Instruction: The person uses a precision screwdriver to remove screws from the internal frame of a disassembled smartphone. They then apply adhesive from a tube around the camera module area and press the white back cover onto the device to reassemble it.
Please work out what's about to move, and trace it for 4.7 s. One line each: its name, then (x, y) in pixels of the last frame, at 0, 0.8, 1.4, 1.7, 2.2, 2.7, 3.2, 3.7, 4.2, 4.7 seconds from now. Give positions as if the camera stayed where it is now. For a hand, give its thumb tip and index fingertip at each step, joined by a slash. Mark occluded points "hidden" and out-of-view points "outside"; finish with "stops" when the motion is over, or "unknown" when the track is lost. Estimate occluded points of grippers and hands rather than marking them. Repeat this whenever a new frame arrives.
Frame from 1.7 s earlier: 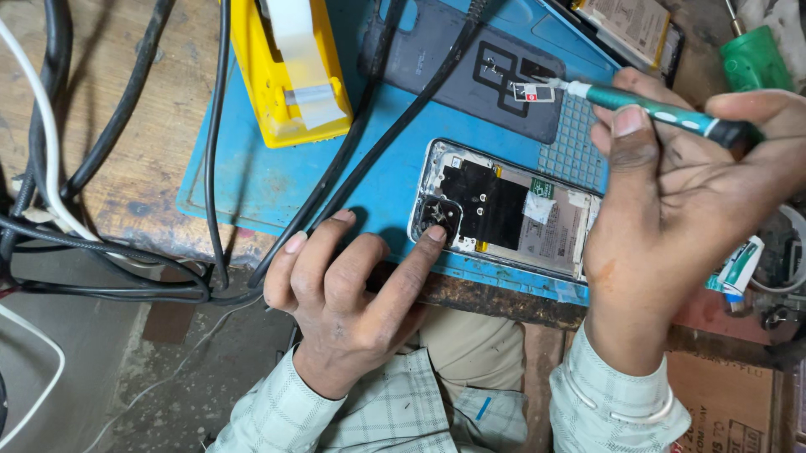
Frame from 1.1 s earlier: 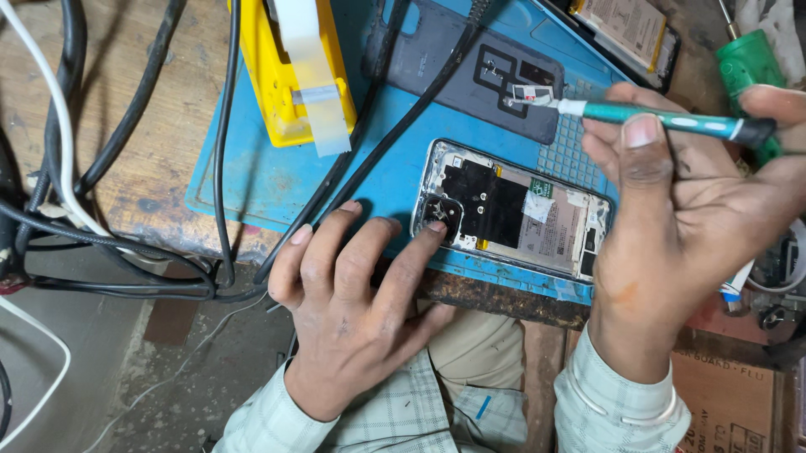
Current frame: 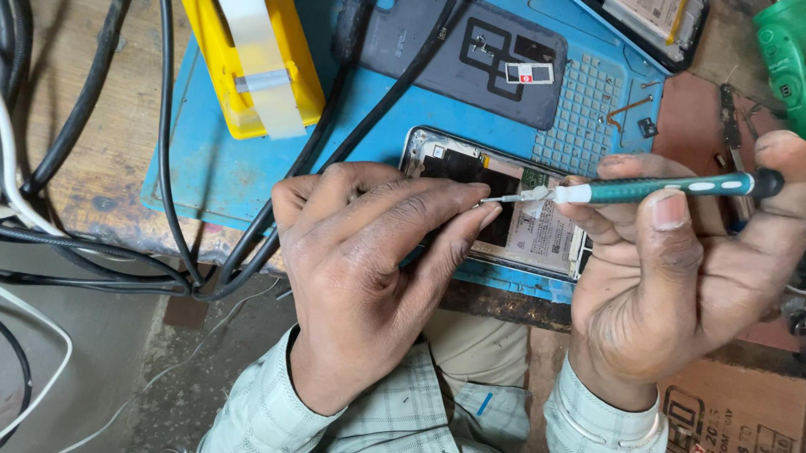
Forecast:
green precision screwdriver: (642, 190) (633, 200) (752, 238) (742, 243) (735, 240) (732, 229) (726, 229) (722, 238) (728, 227) (730, 328)
left hand: (480, 222)/(473, 192) (483, 221)/(471, 197) (494, 271)/(507, 246) (500, 267)/(509, 246) (503, 260)/(506, 244) (518, 276)/(519, 261) (551, 324)/(547, 315) (540, 322)/(540, 310) (544, 321)/(545, 310) (571, 303)/(563, 283)
right hand: (663, 202)/(752, 152) (653, 210)/(745, 155) (743, 258)/outside (729, 272)/outside (706, 268)/outside (681, 256)/(755, 237) (661, 232)/(696, 227) (648, 232)/(678, 217) (650, 231)/(688, 216) (631, 328)/(640, 269)

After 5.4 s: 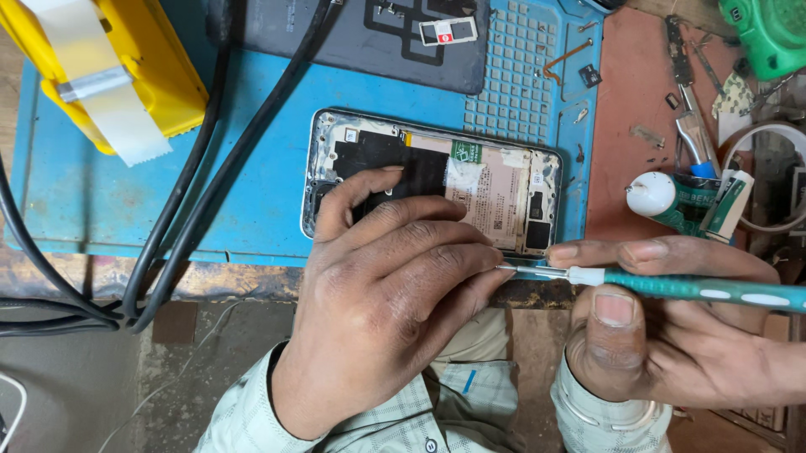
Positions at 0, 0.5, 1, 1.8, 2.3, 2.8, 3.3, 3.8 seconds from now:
green precision screwdriver: (667, 286) (708, 244) (699, 211) (700, 173) (700, 174) (682, 281) (675, 264) (669, 265)
right hand: (610, 278)/(650, 250) (654, 231)/(679, 213) (647, 215)/(725, 209) (613, 196)/(673, 153) (612, 193)/(668, 164) (633, 281)/(792, 267) (626, 281)/(799, 259) (619, 288)/(805, 260)

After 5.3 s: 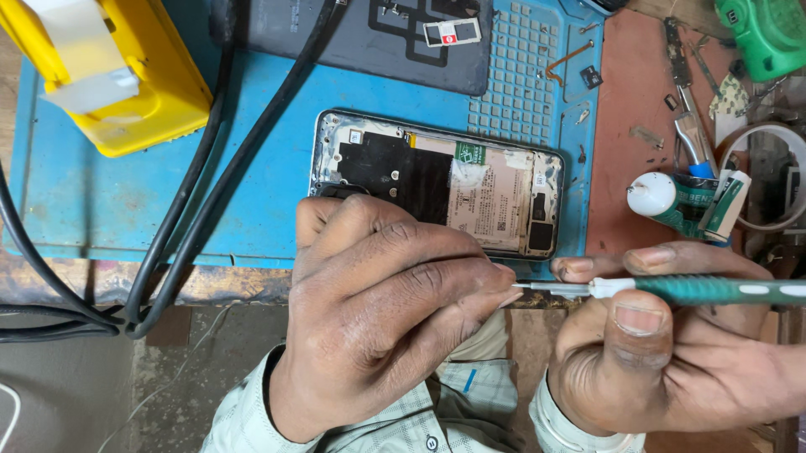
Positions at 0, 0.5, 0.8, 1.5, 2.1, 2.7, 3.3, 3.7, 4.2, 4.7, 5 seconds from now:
green precision screwdriver: (674, 289) (675, 296) (701, 273) (695, 284) (687, 294) (690, 267) (689, 261) (691, 276) (737, 196) outside outside
left hand: (501, 309)/(503, 271) (506, 310)/(507, 270) (534, 314)/(528, 232) (535, 326)/(542, 236) (530, 325)/(539, 237) (498, 271)/(533, 216) (500, 273)/(535, 217) (500, 271)/(535, 215) (493, 285)/(536, 233) (504, 290)/(529, 257) (501, 287)/(527, 254)
right hand: (646, 303)/(724, 286) (630, 286)/(659, 254) (658, 294)/(686, 277) (625, 263)/(672, 242) (606, 302)/(622, 262) (625, 276)/(652, 249) (613, 258)/(650, 230) (603, 265)/(640, 232) (722, 208)/(721, 181) outside outside

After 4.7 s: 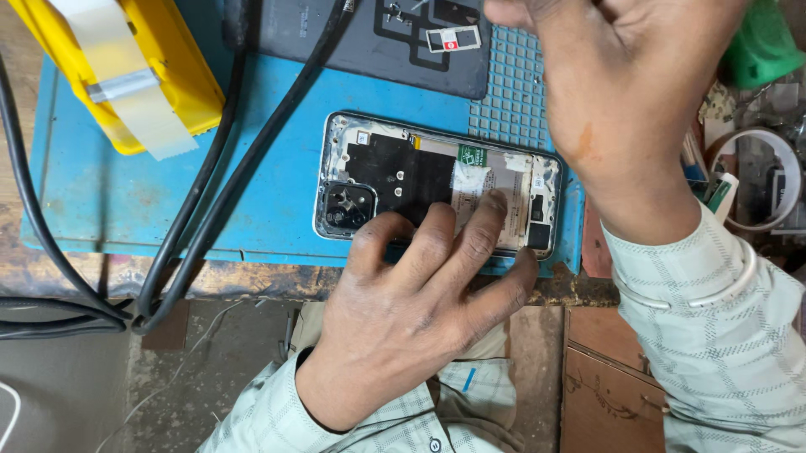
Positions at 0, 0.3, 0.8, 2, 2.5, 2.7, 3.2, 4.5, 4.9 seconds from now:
green precision screwdriver: (422, 4) (401, 2) (638, 98) (628, 186) (640, 202) (639, 209) (671, 202) (666, 142) (664, 129)
left hand: (494, 289)/(517, 257) (492, 286)/(515, 254) (485, 242)/(429, 156) (470, 259)/(456, 223) (471, 262)/(462, 224) (467, 264)/(463, 225) (478, 252)/(472, 217) (480, 265)/(485, 227) (489, 253)/(481, 226)
right hand: outside/(525, 4) outside/(483, 2) (674, 119)/(638, 104) (651, 197)/(625, 197) (674, 214)/(639, 220) (675, 218)/(644, 216) (715, 203)/(677, 184) (639, 152)/(648, 135) (621, 152)/(655, 137)

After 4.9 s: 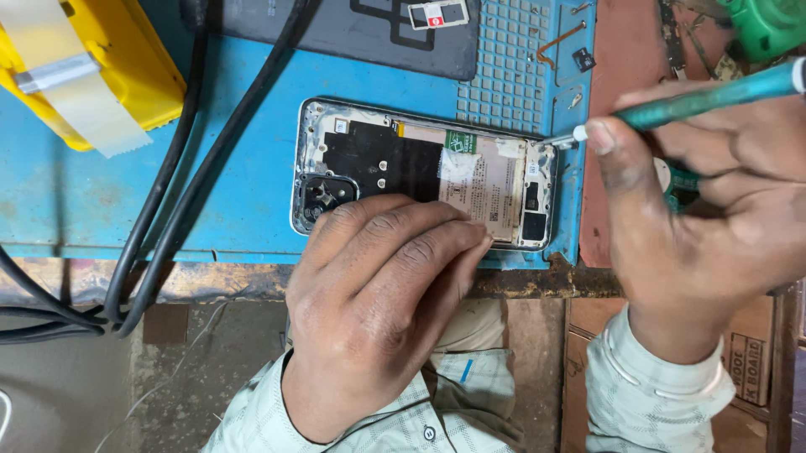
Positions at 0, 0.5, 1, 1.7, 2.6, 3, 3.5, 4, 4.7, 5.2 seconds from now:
green precision screwdriver: (678, 107) (679, 71) (679, 103) (662, 233) (641, 234) (637, 230) (700, 207) (686, 247) (687, 283) (684, 251)
left hand: (479, 251)/(470, 223) (479, 265)/(470, 229) (483, 258)/(461, 228) (479, 266)/(468, 229) (476, 270)/(461, 228) (479, 271)/(461, 225) (483, 303)/(489, 256) (483, 314)/(499, 267) (481, 315)/(499, 267) (492, 307)/(497, 272)
right hand: (628, 134)/(667, 117) (603, 113)/(646, 112) (596, 129)/(636, 117) (648, 229)/(632, 210) (619, 242)/(612, 227) (618, 239)/(604, 221) (684, 214)/(672, 210) (660, 229)/(673, 225) (589, 269)/(630, 221) (606, 231)/(632, 218)

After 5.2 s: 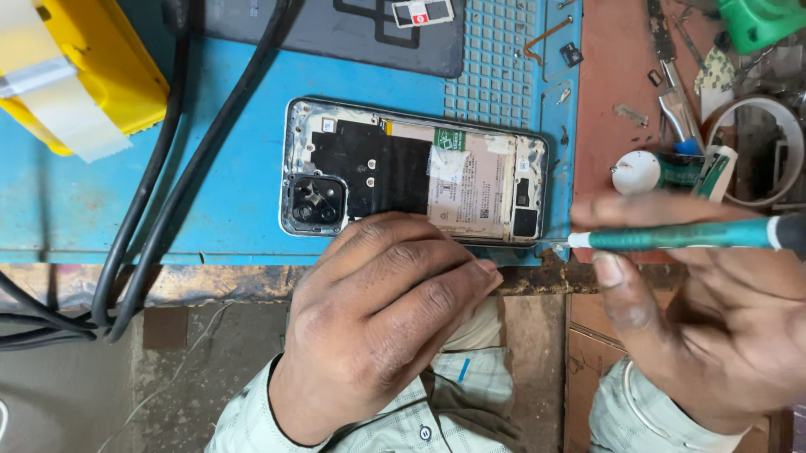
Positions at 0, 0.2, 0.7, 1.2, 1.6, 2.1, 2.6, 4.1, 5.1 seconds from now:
green precision screwdriver: (680, 237) (680, 246) (682, 247) (673, 232) (685, 244) (668, 323) (664, 326) (554, 135) (391, 98)
left hand: (484, 298)/(488, 261) (487, 294)/(483, 260) (486, 293)/(483, 261) (474, 304)/(486, 259) (478, 301)/(482, 263) (458, 342)/(460, 303) (451, 347)/(454, 309) (394, 338)/(384, 341) (335, 281)/(314, 275)
right hand: (600, 218)/(627, 204) (596, 221)/(627, 206) (617, 256)/(651, 225) (591, 234)/(627, 212) (612, 257)/(639, 244) (609, 324)/(663, 257) (615, 326)/(662, 269) (460, 177)/(530, 125) (363, 174)/(463, 88)

